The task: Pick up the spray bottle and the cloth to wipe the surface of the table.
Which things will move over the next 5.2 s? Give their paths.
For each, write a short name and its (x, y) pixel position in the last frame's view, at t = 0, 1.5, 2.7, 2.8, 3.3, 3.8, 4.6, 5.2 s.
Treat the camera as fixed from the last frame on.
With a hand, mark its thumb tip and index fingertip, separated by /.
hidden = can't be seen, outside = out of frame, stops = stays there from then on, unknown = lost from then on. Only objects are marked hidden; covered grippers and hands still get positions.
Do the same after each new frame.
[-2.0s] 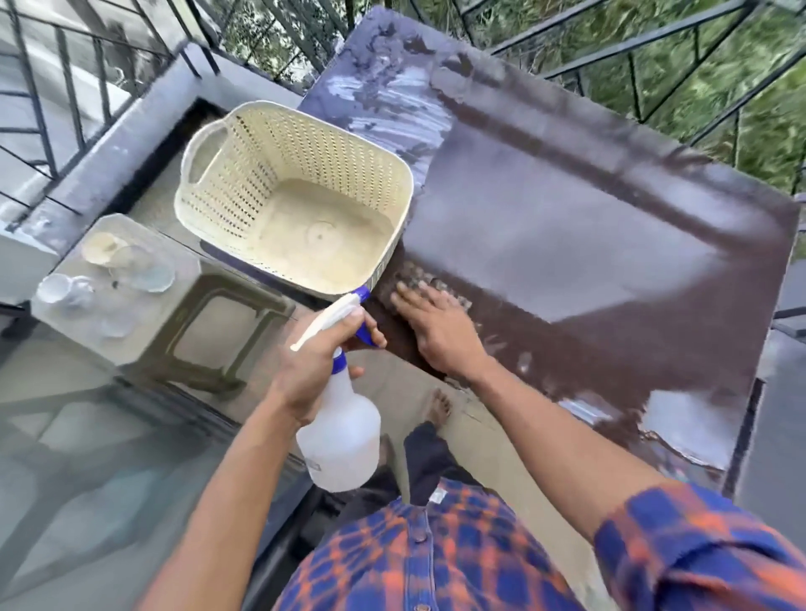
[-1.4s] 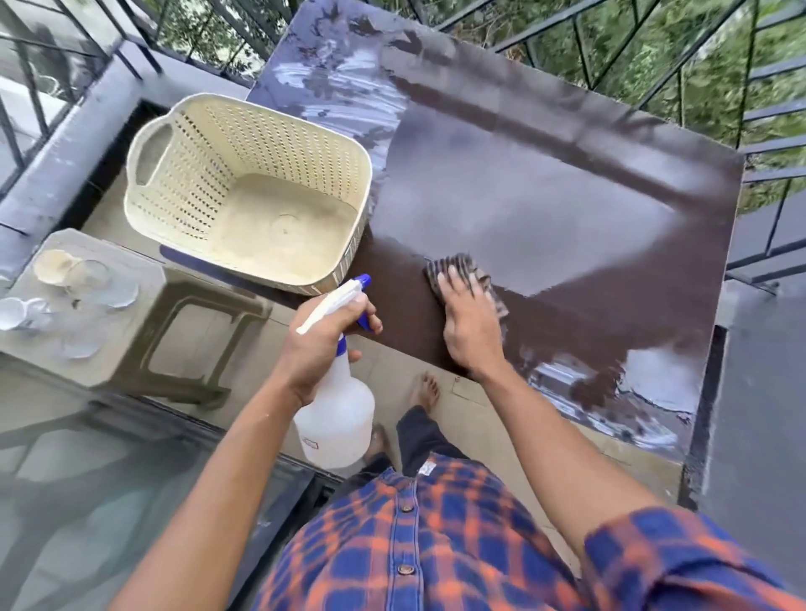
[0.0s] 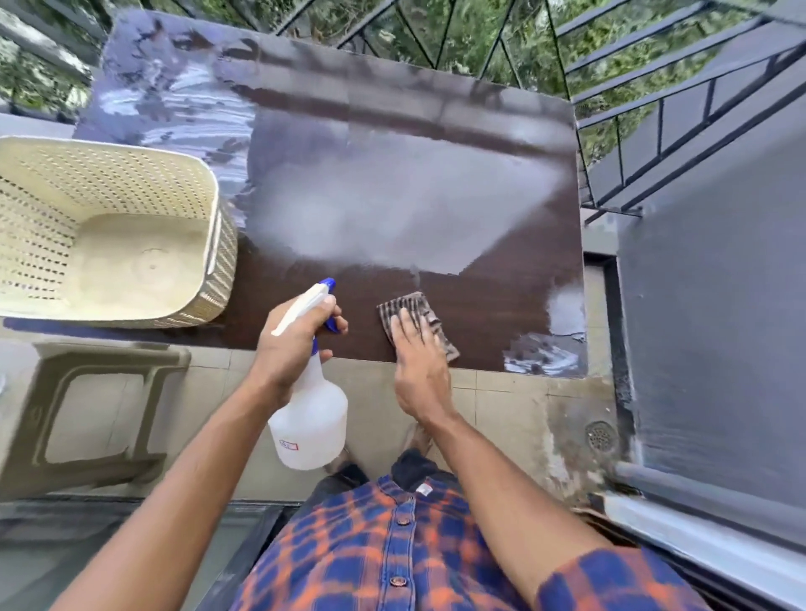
white spray bottle with blue nozzle: (309, 401) (480, 376) (482, 377) (486, 376) (505, 334) (492, 226) (366, 152) (349, 174)
dark checkered cloth: (416, 325) (542, 350) (559, 286) (528, 284) (547, 248) (567, 218) (389, 88) (367, 85)
left hand: (329, 297)/(340, 312) (501, 289)/(504, 304) (497, 292)/(503, 304) (501, 292)/(507, 304) (522, 252)/(526, 264) (506, 156)/(510, 168) (346, 78)/(357, 84) (325, 99)/(335, 107)
right hand: (407, 360)/(398, 317) (547, 349)/(541, 319) (551, 300)/(556, 273) (523, 305)/(523, 274) (545, 262)/(546, 235) (554, 238)/(566, 213) (380, 101)/(379, 78) (360, 98)/(353, 77)

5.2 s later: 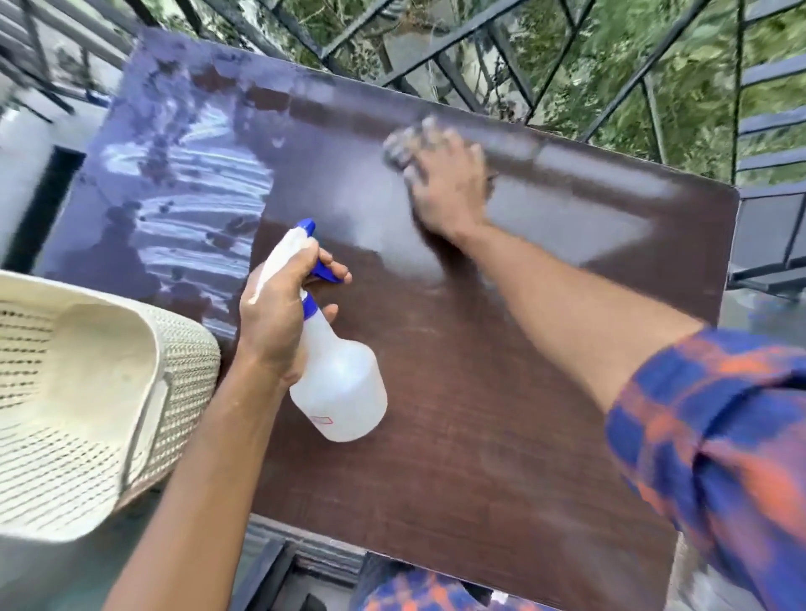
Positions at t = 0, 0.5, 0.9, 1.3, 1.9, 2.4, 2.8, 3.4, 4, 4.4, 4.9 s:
white spray bottle with blue nozzle: (335, 365) (322, 355) (275, 348) (231, 413) outside outside outside outside outside outside outside
dark checkered cloth: (422, 154) (391, 109) (340, 194) (297, 206) (305, 330) (304, 467) (342, 539) (400, 494) (494, 450) (545, 512) outside
left hand: (320, 243)/(331, 259) (301, 224)/(309, 236) (275, 223)/(284, 226) (225, 274)/(238, 286) (151, 565)/(178, 548) outside (223, 596)/(230, 609) (330, 566)/(339, 569) (390, 590)/(395, 586) (444, 600)/(446, 601) (509, 606)/(504, 605)
right hand: (408, 172)/(405, 138) (380, 124)/(380, 90) (344, 221)/(331, 192) (296, 235)/(284, 199) (294, 359)/(287, 321) (320, 478)/(293, 454) (359, 557)/(324, 538) (415, 512)/(372, 491) (504, 472)/(476, 435) (576, 546)/(546, 503) outside/(498, 608)

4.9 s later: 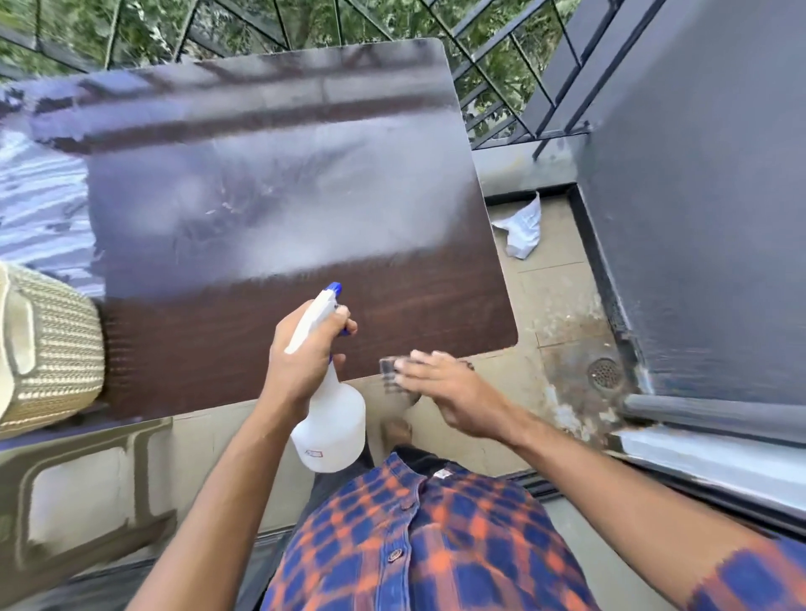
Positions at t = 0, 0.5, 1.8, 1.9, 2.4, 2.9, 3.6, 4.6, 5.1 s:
white spray bottle with blue nozzle: (329, 407) (340, 399) (148, 519) (135, 514) (41, 462) outside outside outside outside
dark checkered cloth: (409, 375) (477, 315) (342, 264) (334, 263) (283, 274) (263, 379) (173, 396) outside outside
cream perforated plastic basket: (38, 353) (38, 353) (38, 353) (38, 353) (38, 353) (38, 353) (38, 353) (38, 353) outside
left hand: (341, 310)/(348, 321) (353, 303)/(360, 314) (111, 414)/(123, 420) (99, 403)/(114, 408) (15, 335)/(39, 343) outside outside outside outside
right hand: (437, 390)/(399, 378) (478, 341)/(472, 305) (365, 287)/(348, 259) (345, 285)/(330, 260) (317, 296)/(297, 269) (298, 406)/(271, 372) (195, 416)/(178, 379) outside outside

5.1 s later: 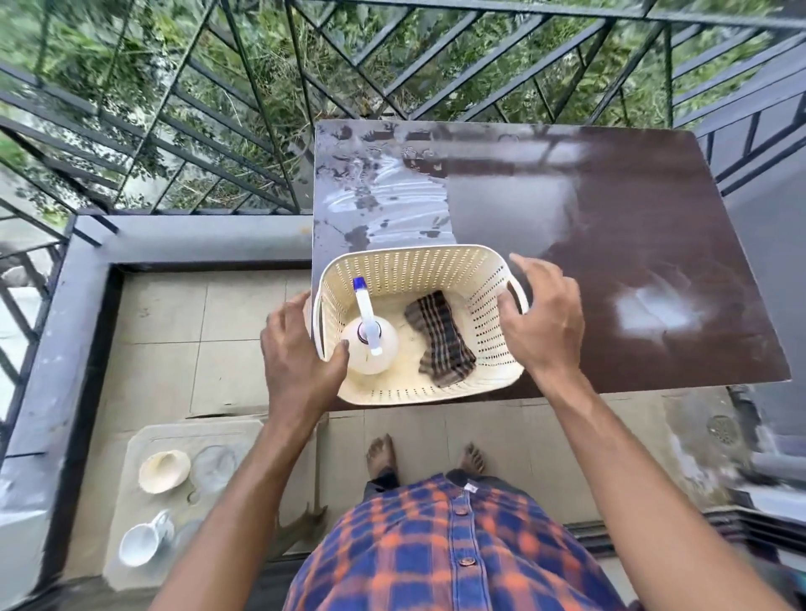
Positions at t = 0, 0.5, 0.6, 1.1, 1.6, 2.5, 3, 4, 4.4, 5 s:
white spray bottle with blue nozzle: (369, 338) (421, 317) (473, 303) (732, 304) (764, 317) outside outside (377, 276) (371, 239) (307, 202)
dark checkered cloth: (440, 338) (495, 317) (543, 304) (792, 312) outside (759, 331) outside (470, 178) (474, 153) (436, 128)
cream perforated plastic basket: (418, 325) (465, 305) (515, 291) (729, 299) (721, 314) (690, 328) stops
left hand: (341, 346)/(310, 299) (380, 340)/(378, 332) (432, 326)/(428, 312) (692, 327)/(689, 314) (740, 337)/(715, 319) outside/(778, 279) outside (375, 187)/(388, 204) (364, 158)/(376, 176) (308, 126)/(320, 142)
right hand: (503, 291)/(516, 257) (565, 299)/(560, 284) (615, 283)/(607, 269) outside outside (739, 318)/(734, 302) outside (471, 170)/(465, 165) (465, 163)/(470, 156) (426, 131)/(438, 115)

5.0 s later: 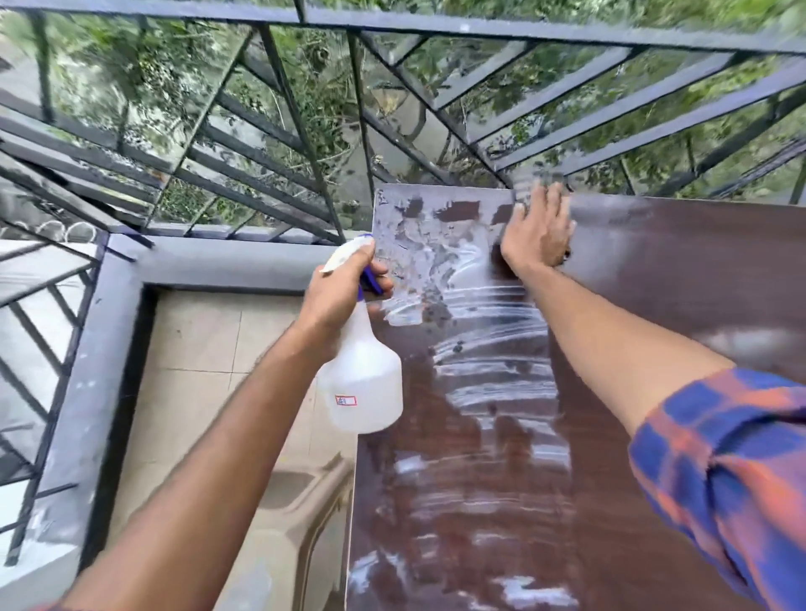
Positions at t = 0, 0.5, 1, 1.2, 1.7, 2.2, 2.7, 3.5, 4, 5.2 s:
white spray bottle with blue nozzle: (360, 363) (347, 355) (350, 366) (364, 372) (367, 392) (351, 441) (322, 505) (340, 548) (314, 542) (280, 571)
dark checkered cloth: (539, 208) (404, 245) (399, 267) (528, 245) (446, 313) (390, 365) (410, 351) (464, 479) (429, 428) (392, 483)
left hand: (369, 244)/(384, 266) (358, 243)/(370, 266) (360, 253)/(371, 274) (376, 256)/(388, 281) (386, 272)/(398, 298) (368, 312)/(387, 339) (348, 371)/(361, 401) (375, 410)/(389, 440) (336, 406)/(353, 433) (310, 435)/(324, 461)
right hand: (523, 206)/(542, 182) (413, 267)/(397, 237) (387, 291)/(363, 254) (531, 256)/(534, 222) (462, 347)/(448, 311) (403, 402)/(383, 365) (426, 386)/(415, 346) (491, 517)/(464, 481) (491, 416)/(471, 392) (398, 510)/(378, 487)

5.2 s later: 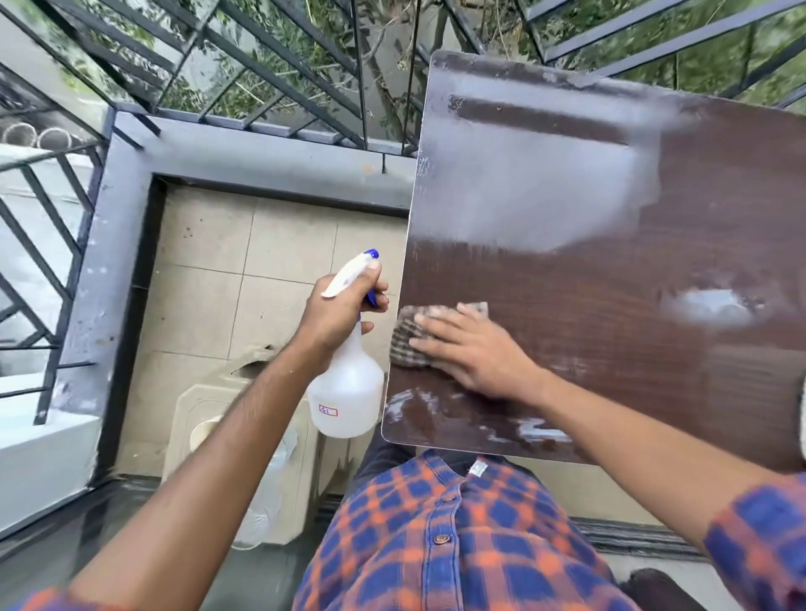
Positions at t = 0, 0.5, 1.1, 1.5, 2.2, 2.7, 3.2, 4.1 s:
white spray bottle with blue nozzle: (346, 373) (342, 453) (388, 550) (423, 568) (453, 553) (467, 576) (526, 586) (431, 596)
dark checkered cloth: (432, 334) (405, 348) (484, 397) (474, 440) (546, 436) (561, 453) (664, 431) (586, 430)
left hand: (376, 263)/(386, 289) (358, 337)/(374, 355) (389, 439)/(402, 446) (420, 457)/(434, 461) (467, 438)/(474, 450) (500, 464)/(503, 478) (593, 485)/(582, 519) (449, 473)/(442, 500)
right hand: (434, 359)/(417, 340) (396, 372)/(376, 351) (488, 414)/(469, 393) (483, 464)/(455, 446) (552, 464)/(526, 436) (571, 474)/(546, 450) (674, 426)/(668, 395) (587, 421)/(574, 395)

